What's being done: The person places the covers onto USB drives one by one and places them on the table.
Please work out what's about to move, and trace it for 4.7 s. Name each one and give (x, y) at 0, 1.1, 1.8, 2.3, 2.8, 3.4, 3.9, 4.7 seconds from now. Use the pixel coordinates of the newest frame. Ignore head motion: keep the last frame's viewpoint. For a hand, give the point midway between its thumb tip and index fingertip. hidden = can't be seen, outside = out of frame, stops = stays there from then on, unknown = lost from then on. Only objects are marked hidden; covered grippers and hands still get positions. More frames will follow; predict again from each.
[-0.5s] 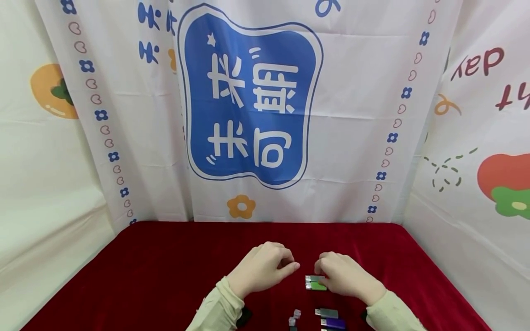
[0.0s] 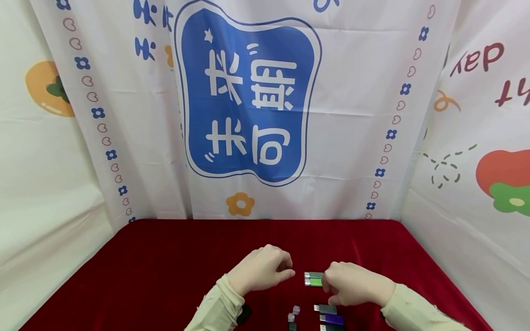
dark gray USB drive: (326, 309) (321, 305) (321, 305) (327, 276) (326, 260) (328, 258) stops
left hand: (286, 273) (286, 277) (286, 276) (286, 285) (291, 303) (290, 300) (292, 305) (292, 310)
right hand: (319, 299) (321, 302) (320, 306) (321, 282) (317, 265) (322, 264) stops

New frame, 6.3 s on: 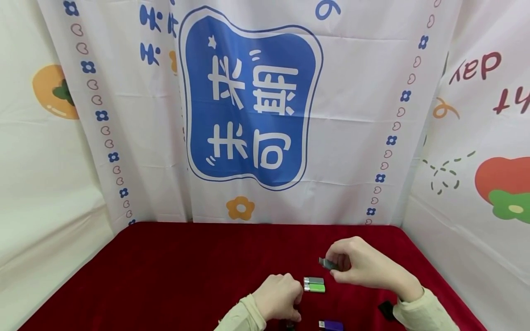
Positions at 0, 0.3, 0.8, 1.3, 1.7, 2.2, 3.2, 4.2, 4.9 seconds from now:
clear USB cap: hidden hidden hidden hidden (302, 274) (304, 258) (303, 257) (305, 260) (308, 264)
left hand: (290, 313) (291, 314) (289, 316) (293, 302) (298, 279) (300, 262) (300, 261) (302, 262) (304, 266)

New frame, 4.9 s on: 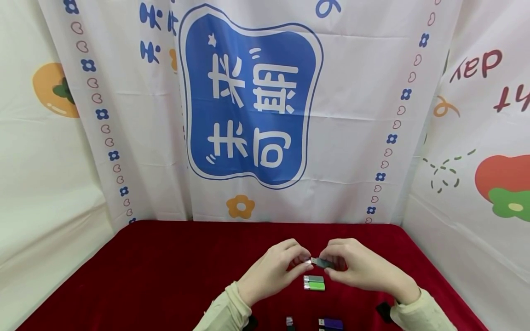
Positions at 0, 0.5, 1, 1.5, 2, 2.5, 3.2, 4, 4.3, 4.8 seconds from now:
dark gray USB drive: (323, 263) (322, 264) (321, 266) (321, 265) (321, 265) (321, 265) (320, 267) (319, 270) (319, 270) (314, 286)
clear USB cap: (308, 262) (309, 263) (310, 264) (311, 264) (310, 263) (310, 264) (310, 266) (309, 269) (310, 269) (306, 285)
right hand: (315, 270) (314, 270) (313, 271) (313, 271) (312, 270) (312, 270) (311, 272) (311, 273) (311, 274) (309, 289)

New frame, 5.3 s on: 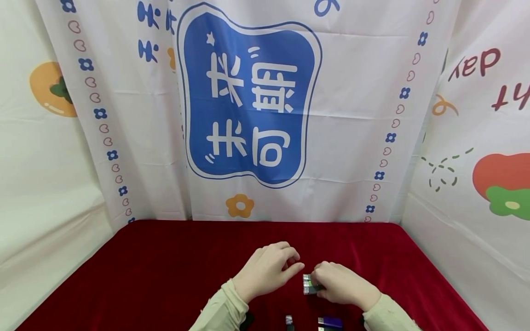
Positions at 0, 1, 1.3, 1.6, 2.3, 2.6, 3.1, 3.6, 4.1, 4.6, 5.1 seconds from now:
purple USB drive: (330, 322) (330, 322) (330, 322) (330, 322) (330, 322) (326, 320) (327, 320) (328, 304) (327, 268) (332, 261) (330, 263)
left hand: (294, 264) (294, 270) (293, 270) (292, 269) (290, 274) (290, 274) (290, 275) (288, 277) (285, 276) (284, 298) (280, 314)
right hand: (310, 292) (314, 290) (320, 284) (321, 288) (325, 319) (326, 318) (322, 316) (323, 305) (320, 273) (326, 265) (324, 269)

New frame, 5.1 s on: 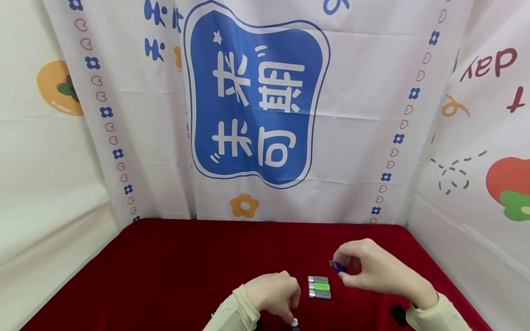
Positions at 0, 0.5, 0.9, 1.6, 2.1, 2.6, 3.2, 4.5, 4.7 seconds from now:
purple USB drive: (339, 267) (337, 267) (336, 268) (337, 267) (338, 269) (337, 269) (337, 269) (334, 255) (333, 255)
clear USB cap: (295, 322) (293, 322) (294, 323) (296, 322) hidden hidden hidden (307, 252) (308, 253)
left hand: (285, 316) (283, 321) (284, 322) (287, 321) (288, 323) (289, 306) (293, 285) (303, 254) (304, 255)
right hand: (331, 273) (329, 273) (329, 275) (330, 273) (330, 275) (330, 276) (330, 275) (323, 259) (323, 258)

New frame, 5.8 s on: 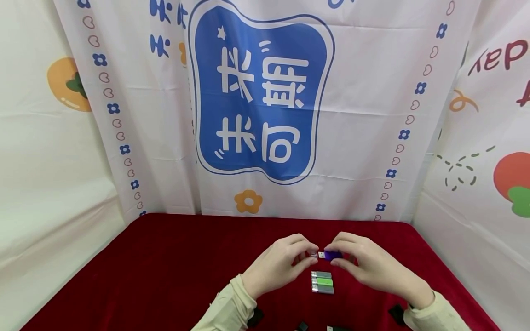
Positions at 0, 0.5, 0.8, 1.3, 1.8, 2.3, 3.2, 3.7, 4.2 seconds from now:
purple USB drive: (331, 256) (330, 258) (328, 259) (328, 259) (328, 259) (328, 259) (323, 262) (327, 268) (324, 289)
clear USB cap: (314, 255) (315, 258) (318, 260) (319, 259) (319, 260) (318, 260) (316, 262) (316, 268) (316, 291)
left hand: (310, 258) (312, 260) (313, 262) (311, 262) (311, 262) (312, 263) (309, 265) (309, 271) (301, 266)
right hand: (321, 260) (318, 263) (317, 265) (319, 263) (319, 262) (319, 263) (317, 263) (317, 270) (317, 292)

